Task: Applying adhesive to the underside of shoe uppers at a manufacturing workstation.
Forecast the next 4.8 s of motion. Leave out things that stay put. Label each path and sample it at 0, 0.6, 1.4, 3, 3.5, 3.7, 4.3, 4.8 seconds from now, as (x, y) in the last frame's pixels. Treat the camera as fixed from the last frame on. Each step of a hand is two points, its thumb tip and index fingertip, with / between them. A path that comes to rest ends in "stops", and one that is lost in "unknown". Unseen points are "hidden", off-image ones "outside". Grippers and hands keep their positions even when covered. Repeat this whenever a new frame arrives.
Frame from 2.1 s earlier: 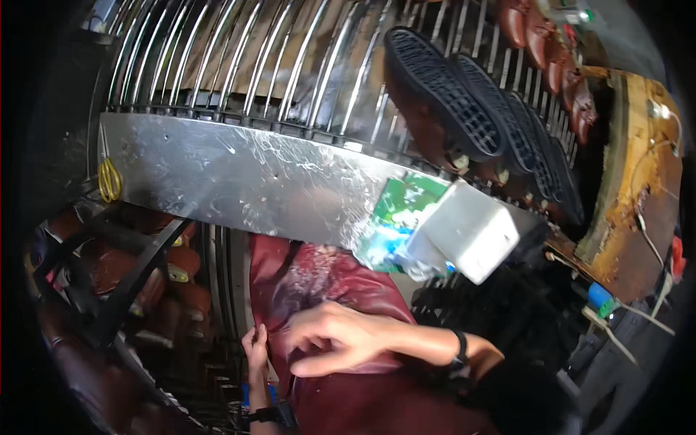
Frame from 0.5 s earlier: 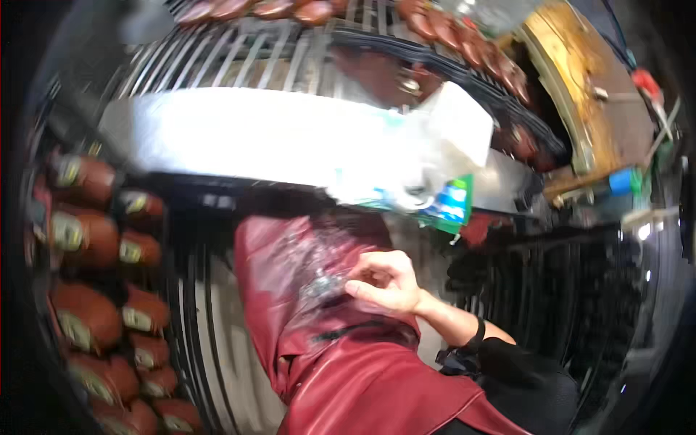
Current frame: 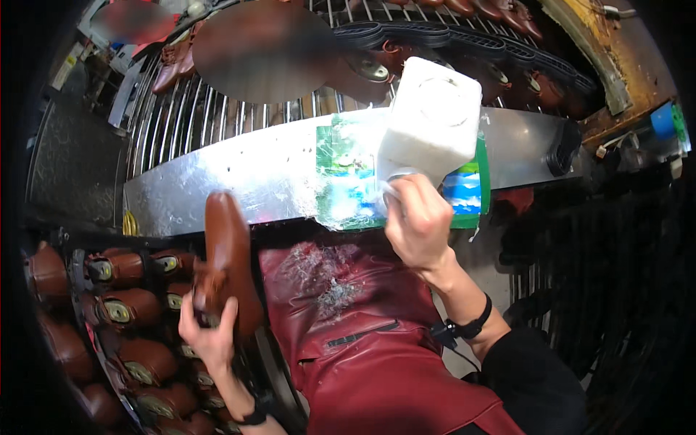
white-handled glue brush: (389, 191) (432, 214) (300, 223) (312, 279) (263, 200) (305, 160) (419, 207) (373, 206)
brown leather shoe upper: (226, 266) (249, 233) (263, 257) (269, 251) (235, 190) (231, 156) (282, 251) (302, 269)
left hand: (229, 303)/(203, 288) (230, 270)/(225, 229) (265, 265)/(246, 255) (266, 240)/(242, 208) (245, 210)/(226, 154) (240, 204)/(220, 146) (254, 275)/(248, 248) (259, 290)/(263, 257)
right hand: (396, 199)/(398, 182) (424, 214)/(431, 209) (296, 225)/(295, 218) (310, 276)/(305, 269) (269, 220)/(244, 191) (303, 175)/(296, 156) (411, 200)/(412, 200) (380, 191)/(378, 202)

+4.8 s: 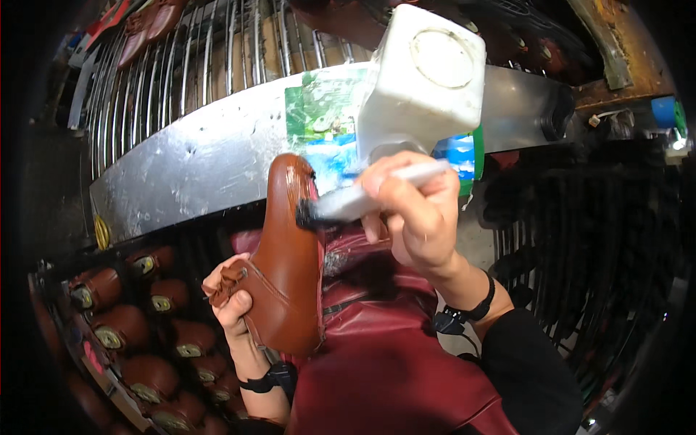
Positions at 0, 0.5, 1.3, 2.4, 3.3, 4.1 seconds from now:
white-handled glue brush: (364, 196) (361, 331) (362, 214) (311, 169) (369, 195) (361, 164)
brown leather shoe upper: (285, 261) (263, 253) (238, 232) (237, 217) (319, 21) (319, 21)
black rubber sole: (557, 114) (557, 114) (557, 114) (557, 114) (557, 114) (580, 129)
left hand: (242, 294)/(240, 251) (219, 263)/(229, 236) (265, 250)/(231, 227) (183, 225)/(203, 194) (253, 42)/(249, 34) (197, 250)/(197, 248)
right hand: (373, 177)/(370, 189) (331, 364)/(329, 352) (342, 325)/(280, 318) (333, 138)/(324, 166) (410, 213)/(406, 162) (592, 161)/(565, 131)

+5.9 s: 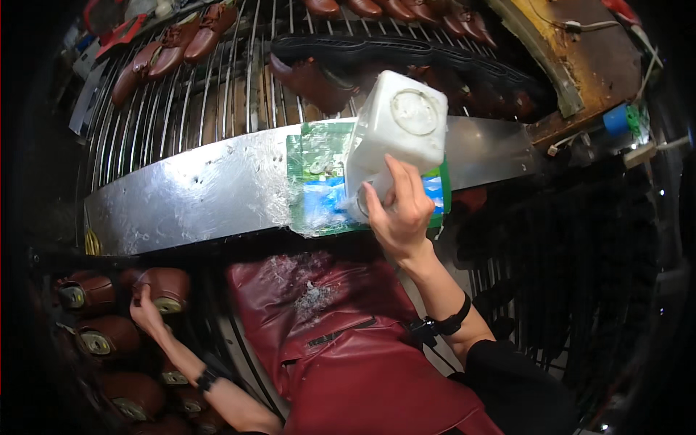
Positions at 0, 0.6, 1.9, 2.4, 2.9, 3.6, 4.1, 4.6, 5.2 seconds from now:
white-handled glue brush: (377, 196) (398, 234) (315, 236) (345, 379) (342, 294) (373, 295) (327, 198) (382, 224) (347, 260)
brown leather shoe upper: (163, 289) (211, 263) (240, 258) (251, 272) (253, 274) (250, 256) (218, 174) (255, 239) (280, 263)
left hand: (161, 299)/(157, 289) (202, 275)/(180, 248) (242, 276)/(235, 265) (241, 268)/(231, 251) (242, 264)/(231, 242) (233, 244)/(222, 208) (227, 223)/(215, 164) (231, 281)/(213, 243) (248, 296)/(249, 258)
right hand: (379, 186)/(396, 160) (395, 223)/(399, 215) (286, 225)/(284, 224) (330, 362)/(312, 341) (314, 302)/(308, 296) (324, 309)/(310, 286) (310, 213)/(302, 191) (382, 204)/(383, 200) (353, 237)/(347, 240)

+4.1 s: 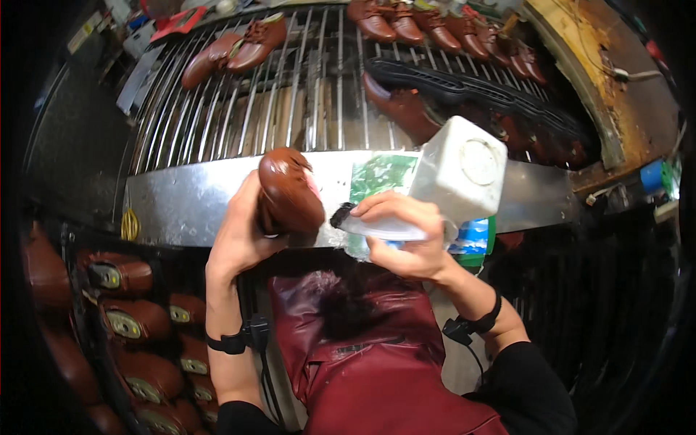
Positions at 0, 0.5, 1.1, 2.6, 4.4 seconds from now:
white-handled glue brush: (381, 224) (438, 244) (406, 273) (400, 210) (416, 253)
brown leather shoe upper: (289, 194) (304, 260) (327, 288) (315, 268) (308, 106)
brown leather shoe upper: (187, 309) (187, 309) (187, 309) (187, 309) (299, 285)
left hand: (287, 237)/(282, 180) (281, 290)/(266, 251) (298, 308)/(301, 271) (273, 251)/(286, 233) (284, 284)/(274, 274)
right hand: (375, 244)/(371, 224) (434, 240)/(435, 236) (411, 271)/(404, 273) (419, 204)/(408, 204) (430, 239)/(419, 245)

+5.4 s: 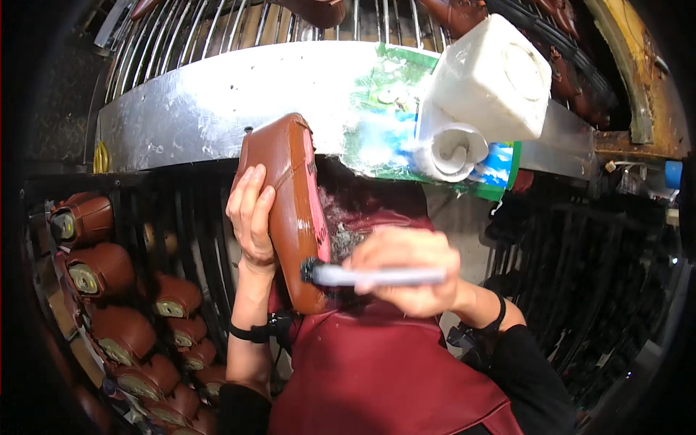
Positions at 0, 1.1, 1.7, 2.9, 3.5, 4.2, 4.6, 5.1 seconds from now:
white-handled glue brush: (370, 275) (400, 134) (464, 172) (406, 293) (429, 203) (448, 159) (468, 167) (471, 198)
brown leather shoe upper: (285, 207) (261, 103) (299, 189) (296, 211) (275, 205) (257, 8) outside outside
left hand: (282, 201)/(268, 187) (281, 151)/(256, 72) (264, 228)/(255, 188) (246, 190)/(270, 172) (328, 113)/(355, 98) outside (148, 111)/(122, 119) (78, 194)/(73, 210)
right hand: (367, 284)/(357, 272) (388, 158)/(374, 115) (464, 161)/(460, 163) (388, 304)/(393, 288) (444, 221)/(413, 189) (466, 150)/(449, 158) (494, 158)/(478, 156) (500, 186)/(488, 188)

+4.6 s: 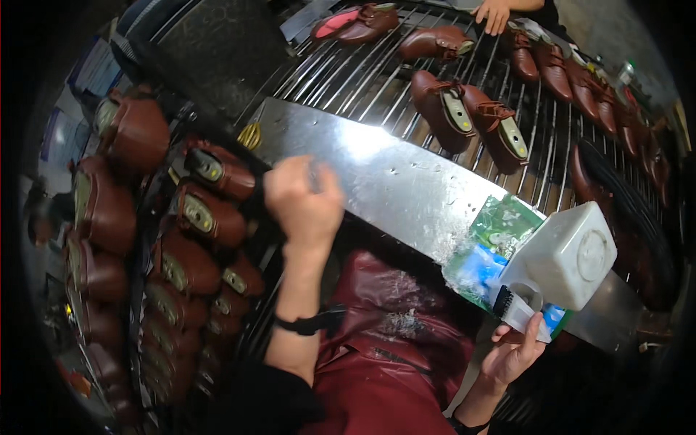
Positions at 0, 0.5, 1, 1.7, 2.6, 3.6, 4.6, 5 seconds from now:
white-handled glue brush: (520, 313) (510, 336) (524, 317) (444, 295) (398, 396) (496, 293) (499, 311) (417, 391)
brown leather shoe upper: (219, 171) (217, 185) (276, 250) (381, 287) (386, 292) (416, 220) (396, 306) (392, 292)
left hand: (324, 156)/(298, 144) (217, 157)/(201, 160) (254, 281)/(267, 250) (372, 287)/(375, 280) (381, 285)/(386, 271) (406, 250)/(425, 196) (362, 317)/(379, 282) (369, 284)/(389, 260)
right hand: (540, 313)/(531, 308) (534, 334)/(526, 333) (520, 314)/(525, 311) (444, 292)/(444, 287) (396, 395)/(397, 384) (482, 303)/(489, 277) (515, 309)/(504, 311) (406, 391)/(413, 385)

